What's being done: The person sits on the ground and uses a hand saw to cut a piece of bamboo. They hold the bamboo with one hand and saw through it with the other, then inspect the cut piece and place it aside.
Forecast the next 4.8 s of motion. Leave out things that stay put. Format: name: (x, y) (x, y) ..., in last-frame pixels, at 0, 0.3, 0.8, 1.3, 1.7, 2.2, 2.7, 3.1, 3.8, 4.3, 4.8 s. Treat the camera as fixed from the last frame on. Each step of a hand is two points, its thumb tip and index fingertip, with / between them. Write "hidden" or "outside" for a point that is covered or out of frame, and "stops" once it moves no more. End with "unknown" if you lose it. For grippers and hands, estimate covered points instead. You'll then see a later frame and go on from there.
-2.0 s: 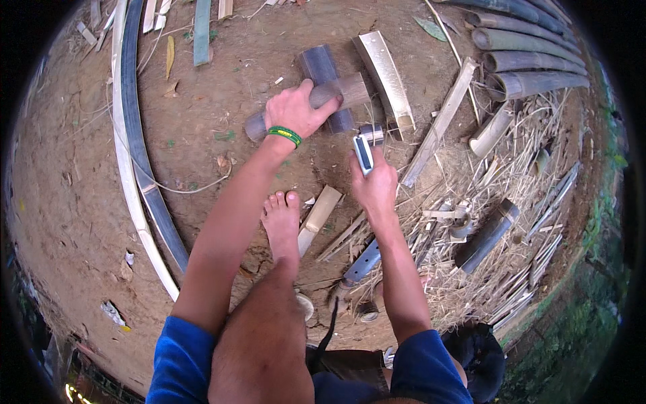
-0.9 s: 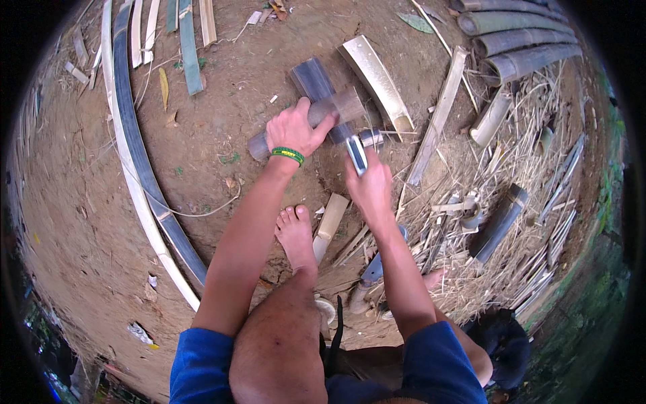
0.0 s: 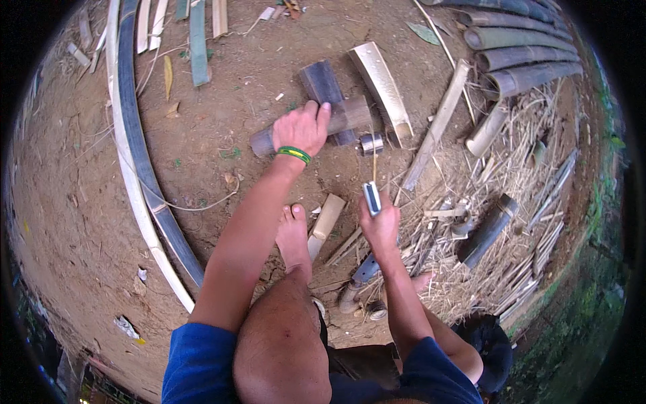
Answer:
hand saw with black and white handle: (370, 194) (376, 199) (357, 146) (377, 215) (383, 220) (358, 138) (375, 222) (372, 207) (366, 190) (364, 178) (377, 208)
right hand: (357, 184)/(366, 183) (364, 193)/(371, 192) (354, 168)/(363, 170) (365, 205)/(373, 201) (367, 206)/(375, 202) (355, 159)/(363, 163) (361, 204)/(372, 200) (364, 198)/(372, 199) (358, 201)/(366, 201) (357, 182)/(366, 183) (367, 206)/(375, 207)

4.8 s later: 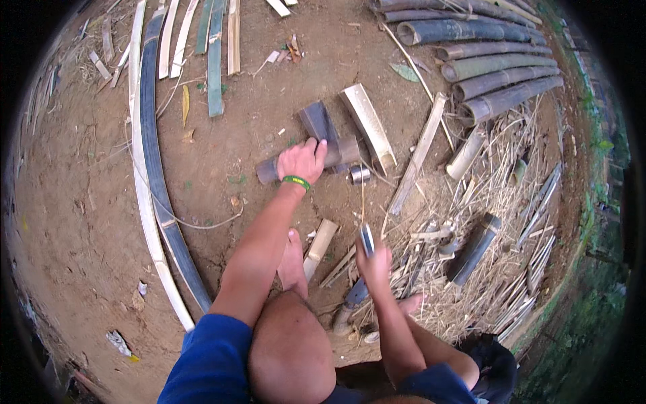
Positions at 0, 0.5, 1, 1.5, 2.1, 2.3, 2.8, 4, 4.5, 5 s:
hand saw with black and white handle: (365, 234) (353, 200) (363, 237) (355, 202) (353, 192) (363, 255) (350, 179) (369, 243) (369, 234) (363, 230)
grey-brown bamboo piece: (309, 161) (306, 155) (307, 161) (311, 161) (311, 162) (308, 163) (309, 159) (310, 163) (303, 150) (298, 141)
left hand: (322, 140)/(311, 150) (319, 138)/(307, 148) (322, 143)/(312, 149) (323, 142)/(313, 150) (324, 144)/(313, 152) (319, 144)/(309, 152) (322, 140)/(312, 149) (319, 137)/(309, 147) (317, 128)/(301, 132) (314, 125)/(288, 113)
right hand: (356, 232)/(364, 234) (348, 210)/(356, 214) (355, 228)/(361, 227) (350, 218)/(356, 222) (352, 217)/(358, 212) (351, 243)/(359, 240) (350, 208)/(355, 206) (359, 237)/(365, 234) (360, 234)/(372, 237) (351, 237)/(363, 242)

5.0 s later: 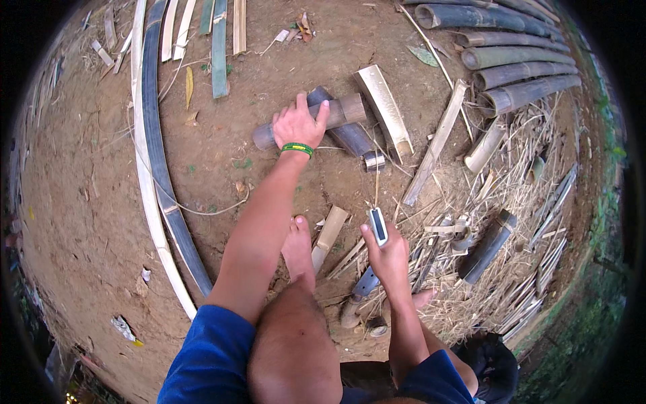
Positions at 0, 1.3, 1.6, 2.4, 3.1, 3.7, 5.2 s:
hand saw with black and white handle: (376, 220) (366, 198) (370, 196) (360, 173) (368, 200) (375, 194) (383, 199)
left hand: (326, 106)/(299, 93) (321, 94)/(283, 81) (325, 100)/(293, 85) (320, 99)/(293, 90) (317, 99)/(293, 87) (307, 90)/(283, 84) (311, 95)/(294, 100)
right hand: (363, 227)/(376, 232) (358, 204)/(368, 208) (360, 200)/(374, 208) (354, 185)/(368, 192) (360, 190)/(367, 199) (366, 195)/(377, 205) (385, 208)/(376, 224)

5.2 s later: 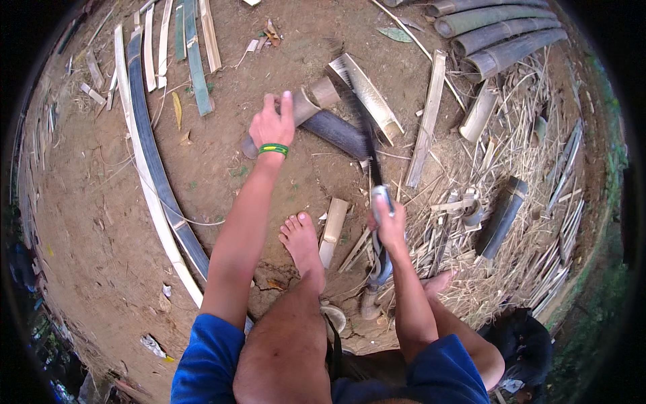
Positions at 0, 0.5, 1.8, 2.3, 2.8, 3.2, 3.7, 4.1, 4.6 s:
hand saw with black and white handle: (378, 184) (410, 206) (396, 184) (414, 130) stops
grey-brown bamboo piece: (292, 116) (355, 151) (262, 140) (313, 172) (344, 177) (368, 225) (373, 258) (381, 308) (376, 285)
pale split bamboo half: (367, 98) (367, 98) (367, 98) (365, 89) (384, 194) (413, 232) (418, 266) (416, 293) (430, 312)
left hand: (288, 96)/(275, 104) (349, 144)/(315, 150) (288, 147)/(251, 122) (311, 161)/(312, 150) (355, 166)/(357, 146) (372, 215)/(387, 178) (377, 250)/(404, 214) (429, 332)/(413, 268) (384, 293)/(403, 239)
right hand: (380, 193)/(375, 211) (410, 168)/(418, 153) (378, 228)/(398, 219) (376, 121)/(382, 112) (380, 225)/(395, 182) (417, 265)/(414, 216) (415, 297)/(415, 246) (401, 317)/(422, 263) (386, 352)/(429, 279)

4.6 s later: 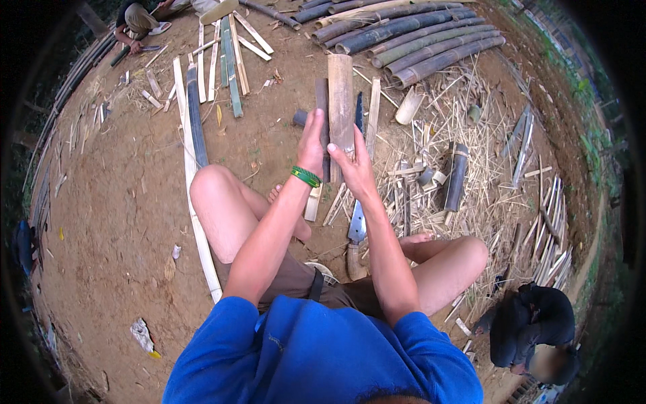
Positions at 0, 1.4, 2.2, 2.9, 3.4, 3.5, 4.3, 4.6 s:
grey-brown bamboo piece: (323, 129) (329, 124) (337, 128) (340, 127) (339, 127) (340, 125) (333, 118) (310, 113)
pale split bamboo half: (341, 113) hidden hidden hidden hidden hidden (344, 123) (319, 116)
left hand: (320, 113)/(331, 109) (325, 112)/(312, 104) (345, 124)/(316, 106) (350, 131)/(323, 101) (349, 137)/(325, 106) (348, 137)/(325, 105) (345, 130)/(336, 113) (311, 126)/(308, 105)
right hand: (330, 146)/(348, 122) (343, 147)/(344, 132) (345, 145)/(340, 135) (346, 147)/(344, 135) (339, 156)/(352, 135) (337, 158)/(355, 135) (346, 133)/(341, 121) (335, 169)/(353, 160)

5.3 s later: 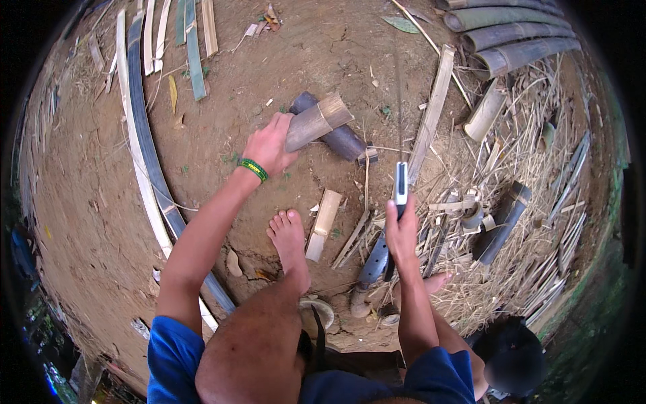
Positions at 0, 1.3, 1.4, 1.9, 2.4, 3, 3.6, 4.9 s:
hand saw with black and white handle: (401, 176) (352, 198) (344, 181) (343, 181) (340, 196) (334, 165) (369, 163) (336, 170)
grey-brown bamboo piece: (308, 126) (311, 138) (313, 139) (311, 134) (313, 138) (309, 131) (225, 129) (225, 129)
pale split bamboo half: hidden hidden hidden hidden hidden hidden (310, 145) (317, 127)
left hand: (292, 152)/(290, 118) (302, 159)/(304, 124) (302, 156)/(303, 122) (302, 154)/(302, 122) (301, 160)/(304, 131) (305, 151)/(300, 115) (322, 160)/(303, 126) (344, 118)/(317, 112)
right hand: (389, 202)/(399, 194) (361, 212)/(367, 215) (355, 201)/(362, 206) (362, 201)/(370, 207) (362, 210)/(372, 212) (358, 163)/(365, 169) (380, 169)/(388, 157) (365, 181)/(374, 175)

